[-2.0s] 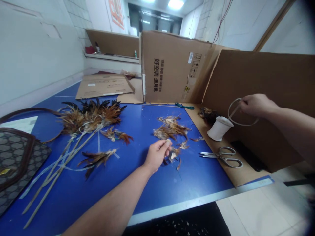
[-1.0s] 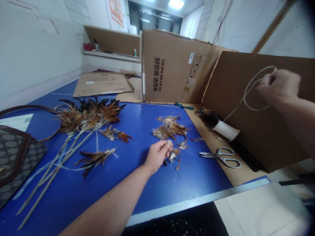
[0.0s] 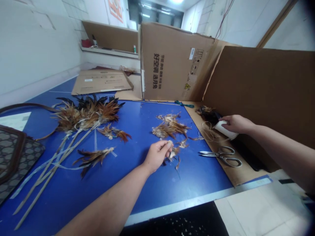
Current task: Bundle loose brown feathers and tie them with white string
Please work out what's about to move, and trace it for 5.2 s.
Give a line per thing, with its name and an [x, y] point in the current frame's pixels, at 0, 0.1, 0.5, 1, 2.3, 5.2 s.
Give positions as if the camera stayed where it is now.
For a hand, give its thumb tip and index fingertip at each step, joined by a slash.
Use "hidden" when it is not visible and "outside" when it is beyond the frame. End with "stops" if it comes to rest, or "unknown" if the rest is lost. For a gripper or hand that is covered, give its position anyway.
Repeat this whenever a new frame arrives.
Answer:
spool of white string: [226, 130] [225, 130] [227, 128] [226, 128] [231, 128] [221, 120]
length of white string: [216, 134] [215, 134] [214, 133] [223, 141] [221, 138] [211, 134]
right hand: [222, 125]/[220, 122] [220, 127]/[218, 123] [224, 121]/[226, 121] [238, 128]/[240, 128] [241, 122]/[238, 123] [220, 140]/[224, 141]

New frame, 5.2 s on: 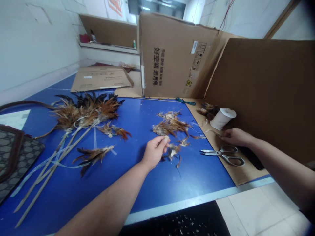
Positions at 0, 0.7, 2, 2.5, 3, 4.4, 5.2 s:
small bunch of brown feathers: [165, 144] [167, 143] [169, 143] [164, 143] [158, 138] [159, 138] [163, 139]
length of white string: [213, 132] [201, 130] [206, 136] [198, 133] hidden [198, 133] [200, 135]
left hand: [169, 138]/[170, 142] [169, 139]/[170, 140] [171, 139]/[169, 145] [168, 137]/[167, 143] [160, 131]/[161, 136] [160, 132]/[162, 137] [162, 135]/[166, 136]
right hand: [222, 139]/[227, 140] [187, 146]/[185, 145] [173, 140]/[171, 139] [172, 141]/[165, 134] [193, 128]/[191, 118] [198, 132]/[198, 133] [174, 139]/[170, 138]

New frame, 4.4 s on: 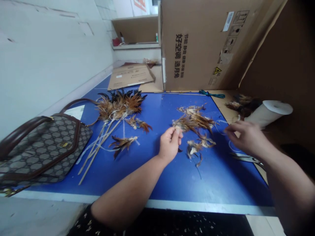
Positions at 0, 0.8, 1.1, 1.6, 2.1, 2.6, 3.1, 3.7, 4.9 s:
small bunch of brown feathers: [178, 134] [182, 135] [185, 138] [190, 141] [190, 143] [179, 133] [181, 134] [187, 139] [179, 134]
left hand: [179, 128]/[182, 133] [182, 132]/[186, 133] [186, 135]/[188, 139] [193, 138]/[192, 143] [190, 140]/[192, 145] [181, 128]/[182, 131] [182, 131]/[185, 133] [188, 135]/[191, 136] [181, 128]/[182, 131]
right hand: [225, 131]/[225, 132] [194, 136]/[191, 135] [191, 141]/[191, 137] [195, 140]/[192, 133] [199, 141]/[192, 139] [194, 145]/[192, 147] [194, 149]/[191, 152] [197, 136]/[196, 135] [196, 148]/[196, 150]

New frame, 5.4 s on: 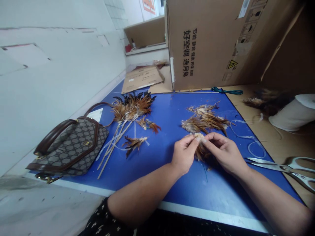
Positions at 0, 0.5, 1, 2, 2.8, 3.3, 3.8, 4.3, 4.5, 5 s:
small bunch of brown feathers: [199, 144] [196, 143] [189, 135] [199, 147] [200, 149] [185, 133] [200, 147] [202, 150] [195, 143] [179, 129]
left hand: [201, 139]/[203, 137] [198, 136]/[199, 138] [190, 130]/[191, 132] [204, 140]/[204, 143] [206, 143]/[207, 147] [187, 128]/[188, 128] [205, 140]/[206, 140] [208, 145]/[206, 152] [199, 137]/[200, 140] [181, 122]/[182, 124]
right hand: [203, 142]/[203, 142] [207, 144]/[208, 143] [208, 150]/[208, 152] [203, 141]/[207, 145] [205, 141]/[203, 142] [212, 171]/[208, 170] [209, 144]/[207, 145] [206, 143]/[207, 143] [213, 146]/[213, 146] [209, 156]/[208, 159]

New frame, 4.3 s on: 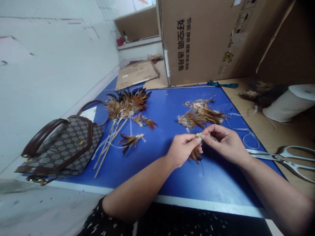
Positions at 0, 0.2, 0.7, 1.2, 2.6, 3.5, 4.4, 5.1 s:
small bunch of brown feathers: [198, 144] [192, 137] [175, 124] [182, 128] [194, 143] [195, 142] [195, 141] [190, 140]
length of white string: [243, 130] [243, 130] [243, 130] [243, 130] [243, 130] [243, 130] [243, 130] [238, 119]
left hand: [204, 138]/[202, 146] [195, 131]/[196, 134] [177, 117]/[177, 119] [184, 122]/[186, 124] [201, 136]/[198, 143] [199, 135]/[199, 142] [199, 136]/[198, 143] [193, 132]/[193, 137]
right hand: [202, 137]/[203, 137] [209, 140]/[208, 140] [205, 149]/[204, 153] [194, 143]/[193, 146] [201, 137]/[193, 131] [204, 136]/[196, 127] [206, 138]/[198, 128] [236, 123]/[235, 119]

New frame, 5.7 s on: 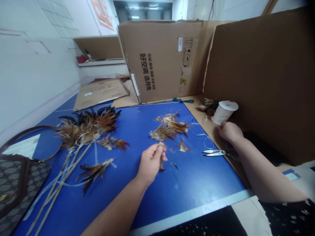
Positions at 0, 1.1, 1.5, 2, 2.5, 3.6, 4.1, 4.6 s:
small bunch of brown feathers: [161, 151] [164, 153] [163, 155] [168, 154] [179, 169] [168, 149] stops
length of white string: [204, 135] [190, 138] [193, 138] [192, 138] [194, 139] [190, 141] stops
left hand: [163, 146]/[165, 150] [167, 146]/[169, 151] [168, 147]/[168, 152] [170, 150]/[169, 158] [181, 168]/[184, 173] [167, 149]/[170, 153] [167, 147]/[170, 150] [167, 147]/[169, 152]
right hand: [218, 128]/[220, 131] [171, 151]/[173, 153] [175, 150]/[178, 152] [177, 155]/[175, 155] [175, 154]/[175, 155] [170, 154]/[173, 159] [169, 158]/[173, 165] [170, 159]/[172, 165]

